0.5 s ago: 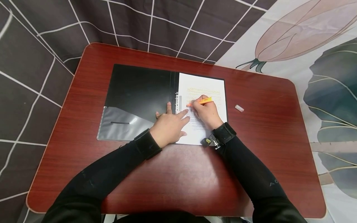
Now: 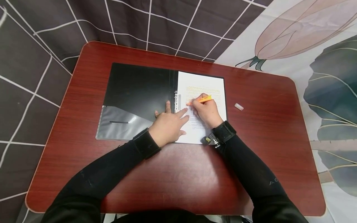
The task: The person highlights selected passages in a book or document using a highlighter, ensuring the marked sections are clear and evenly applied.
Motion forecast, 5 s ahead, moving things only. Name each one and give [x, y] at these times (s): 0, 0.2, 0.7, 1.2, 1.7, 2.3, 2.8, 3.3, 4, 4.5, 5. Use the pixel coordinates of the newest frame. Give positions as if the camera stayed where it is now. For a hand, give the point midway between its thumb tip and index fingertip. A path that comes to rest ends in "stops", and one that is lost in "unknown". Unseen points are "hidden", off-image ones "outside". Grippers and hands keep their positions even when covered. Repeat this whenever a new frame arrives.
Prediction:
yellow-orange highlighter: [200, 100] [202, 101] [207, 101] [211, 101] [218, 102] [224, 103] [228, 103] [232, 104] [237, 104] [237, 104] [224, 99]
right hand: [196, 102] [198, 102] [202, 103] [207, 103] [212, 104] [218, 105] [223, 105] [227, 106] [231, 106] [232, 106] [219, 100]

